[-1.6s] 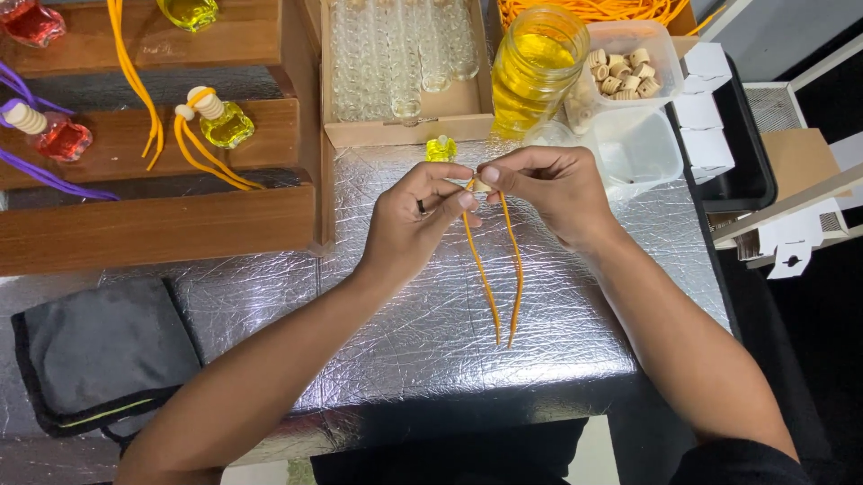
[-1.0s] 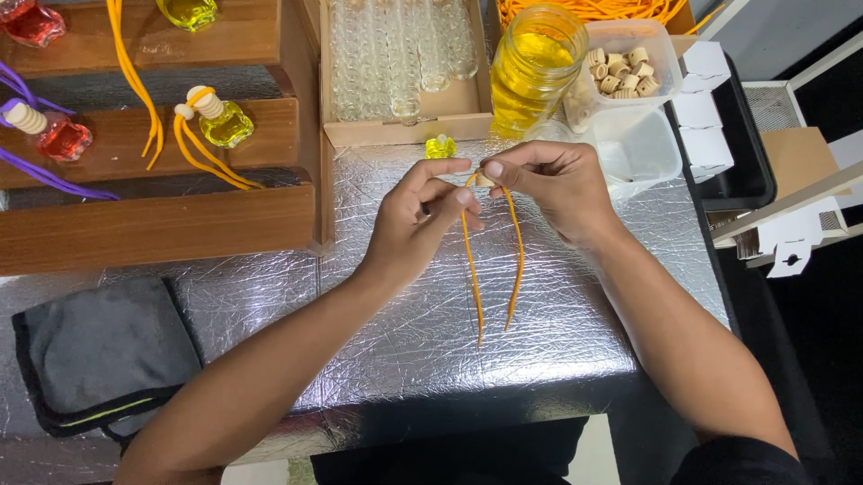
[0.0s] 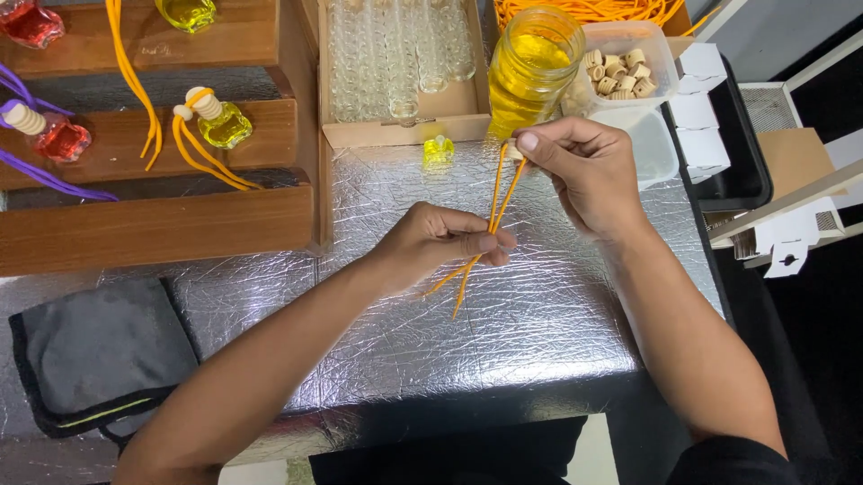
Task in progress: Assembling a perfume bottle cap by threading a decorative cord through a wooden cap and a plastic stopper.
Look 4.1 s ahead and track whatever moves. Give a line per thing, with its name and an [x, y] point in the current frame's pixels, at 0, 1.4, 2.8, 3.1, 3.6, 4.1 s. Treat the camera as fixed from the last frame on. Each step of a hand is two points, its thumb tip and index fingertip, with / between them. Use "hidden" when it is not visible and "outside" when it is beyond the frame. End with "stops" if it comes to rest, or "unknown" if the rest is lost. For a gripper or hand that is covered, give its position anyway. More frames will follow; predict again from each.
wooden bottle cap: [515, 150] [495, 169] [489, 174] [475, 178] [460, 191] [464, 194]
orange cord: [494, 222] [474, 236] [462, 242] [459, 242] [446, 250] [473, 259]
left hand: [494, 243]/[511, 241] [466, 192]/[473, 171] [467, 193]/[479, 167] [449, 182]/[462, 173] [442, 167]/[478, 172] [457, 187]/[483, 179]
right hand: [522, 139]/[523, 134] [498, 157]/[500, 146] [487, 162]/[489, 154] [477, 167]/[477, 160] [462, 183]/[458, 171] [472, 184]/[467, 175]

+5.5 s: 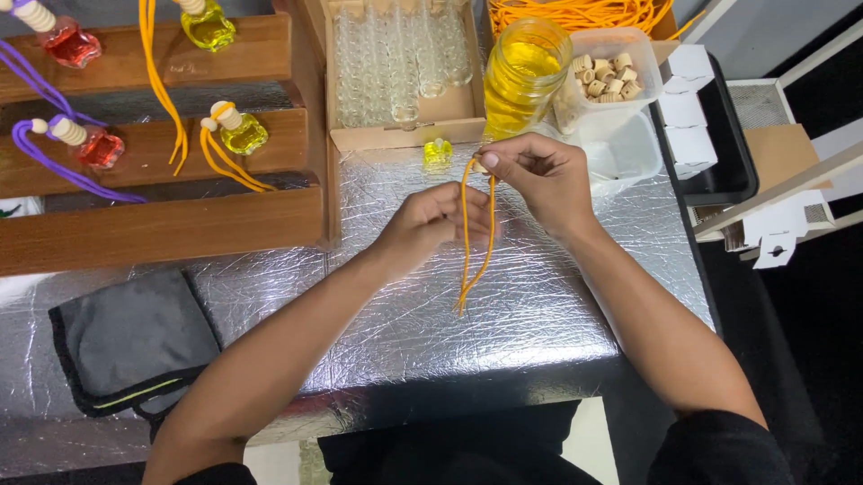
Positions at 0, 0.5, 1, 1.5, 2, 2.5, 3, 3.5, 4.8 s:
wooden bottle cap: [480, 163] [459, 189] [468, 182] [470, 181] [469, 179] [481, 167] [484, 160] [483, 154] [475, 167]
orange cord: [477, 232] [450, 242] [447, 235] [448, 238] [447, 236] [490, 223] [492, 194] [493, 186] [484, 192]
small yellow perfume bottle: [437, 152] [437, 152] [437, 152] [437, 152] [429, 149] [462, 176] [454, 176] [471, 192] [460, 181]
left hand: [458, 229]/[491, 204] [468, 189]/[467, 161] [427, 196]/[434, 149] [420, 188]/[441, 179] [436, 169]/[441, 155] [454, 199]/[472, 189] [446, 194]/[460, 197] [465, 205]/[459, 172] [463, 196]/[463, 169]
right hand: [480, 159]/[481, 143] [465, 188]/[459, 170] [469, 181]/[463, 173] [469, 179]/[467, 169] [467, 179]/[463, 169] [482, 164]/[478, 154] [485, 160]/[482, 149] [485, 152]/[485, 141] [476, 169]/[479, 153]

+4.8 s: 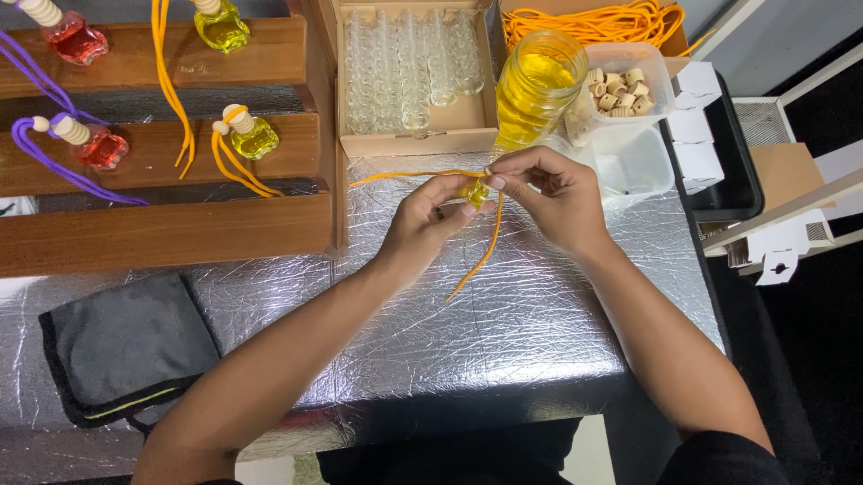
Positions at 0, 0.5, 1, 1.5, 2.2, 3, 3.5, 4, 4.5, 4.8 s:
orange cord: [499, 205] [498, 208] [494, 213] [487, 231] [492, 224] [504, 224] [500, 222] [505, 230] stops
small yellow perfume bottle: [473, 193] [473, 197] [469, 201] [471, 199] [480, 198] [474, 204] [480, 199] [484, 211] [478, 210] [476, 207]
left hand: [477, 208]/[477, 180] [465, 196]/[467, 190] [485, 220]/[477, 182] [456, 192]/[486, 185] [484, 211]/[488, 184] [483, 209]/[488, 197] [477, 204]/[479, 182] [484, 208]/[499, 196] [484, 217]/[493, 202] [486, 217]/[488, 207]
right hand: [492, 181]/[495, 166] [486, 183]/[490, 169] [487, 187]/[488, 173] [481, 195]/[484, 159] [483, 194]/[488, 168] [482, 198]/[483, 174] [481, 200]/[482, 177] [485, 200]/[479, 174] [487, 200]/[481, 182] [481, 204]/[479, 186]

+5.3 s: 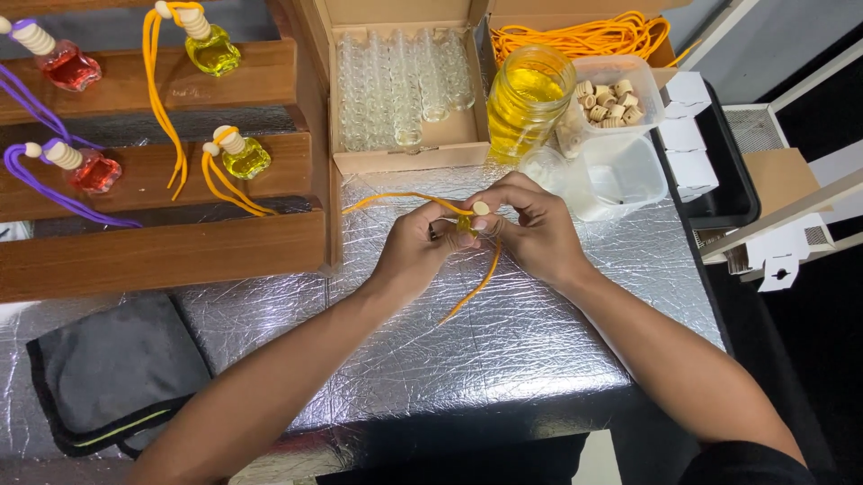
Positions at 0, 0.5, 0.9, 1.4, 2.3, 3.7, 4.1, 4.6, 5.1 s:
wooden bottle cap: [480, 210] [442, 196] [453, 189] [451, 207] [472, 191] [479, 175] stops
orange cord: [496, 251] [428, 210] [428, 200] [400, 191] [422, 175] [454, 201] [460, 190] [456, 214] [469, 223]
small yellow perfume bottle: [467, 225] [452, 207] [465, 201] [466, 207] [465, 207] [472, 190] stops
left hand: [474, 238]/[474, 212] [459, 216]/[441, 198] [450, 219]/[456, 195] [425, 194]/[380, 131] [405, 220]/[395, 140] [437, 189]/[441, 187] [447, 201]/[462, 183] [449, 200]/[464, 204] [468, 219]/[476, 230]
right hand: [474, 221]/[470, 202] [465, 205]/[479, 171] [466, 216]/[464, 185] [469, 220]/[467, 192] [494, 203]/[480, 182] [499, 194]/[497, 204] [473, 209]/[473, 215] [477, 210]/[475, 212] [471, 213]/[470, 206]

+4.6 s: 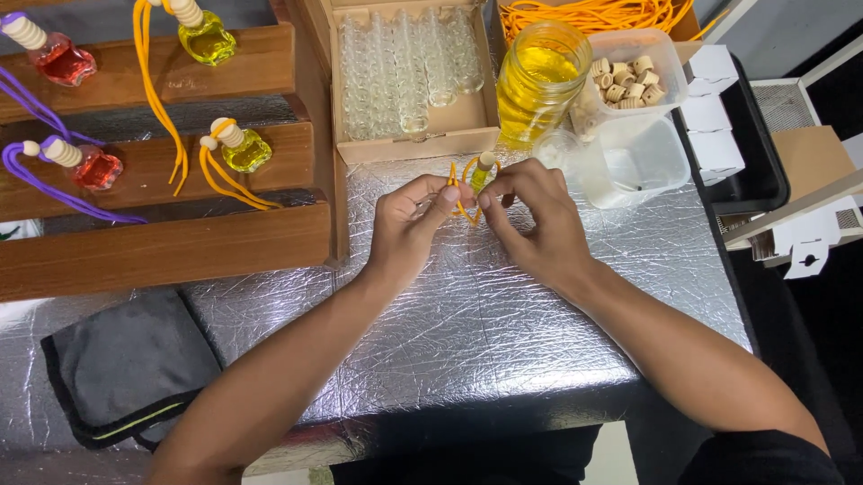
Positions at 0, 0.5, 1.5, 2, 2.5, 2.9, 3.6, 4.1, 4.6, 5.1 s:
orange cord: [462, 202] [476, 212] [477, 201] [477, 206] [478, 199] [470, 191] [472, 197] [478, 191] [475, 186] [473, 186]
left hand: [455, 188]/[471, 192] [476, 208]/[484, 218] [476, 211]/[489, 221] [475, 205]/[492, 212] [474, 207]/[489, 214] [468, 208]/[484, 212] [466, 196]/[479, 190] [464, 191]/[475, 190] stops
right hand: [485, 198]/[483, 200] [478, 201]/[478, 194] [487, 194]/[486, 193] [486, 194]/[488, 193] [492, 188]/[486, 185] [496, 194]/[472, 183] [666, 50]/[652, 40] [602, 89]/[588, 101] [608, 84]/[603, 100] [600, 91]/[588, 82]

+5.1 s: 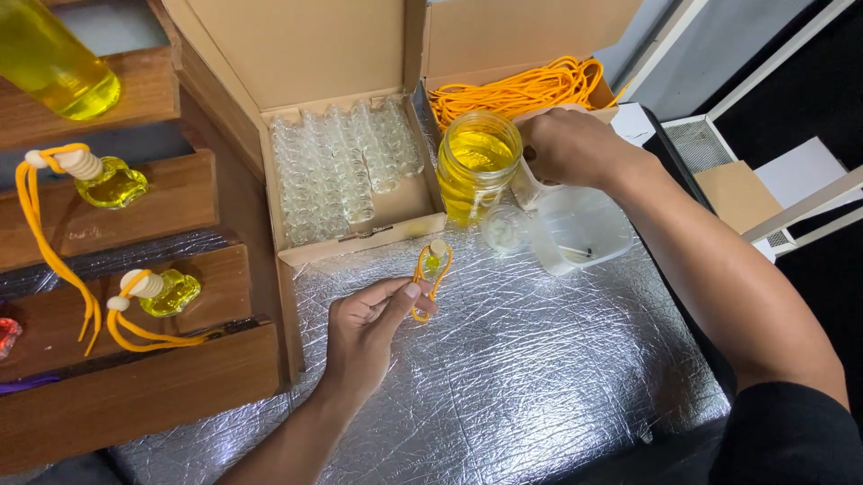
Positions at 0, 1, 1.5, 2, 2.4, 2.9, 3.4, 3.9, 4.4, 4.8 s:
small wooden bead: hidden hidden [540, 131] [452, 261] [456, 265] [457, 269] [465, 253] [465, 252] [452, 279] [443, 292]
left hand: [416, 287]/[435, 288] [411, 293]/[430, 288] [411, 295]/[432, 287] [415, 302]/[432, 300] [417, 304]/[433, 301] [421, 305]/[435, 301] [422, 305]/[437, 302] [425, 308]/[440, 305] [429, 311]/[443, 306] [433, 316]/[447, 315]
right hand: [536, 164]/[522, 155] [526, 160]/[518, 153] [548, 145]/[545, 127] [464, 272]/[453, 247] [467, 273]/[453, 250] [464, 280]/[457, 251] [476, 262]/[460, 248] [474, 260]/[466, 242] [457, 287]/[451, 256] [446, 304]/[443, 284]

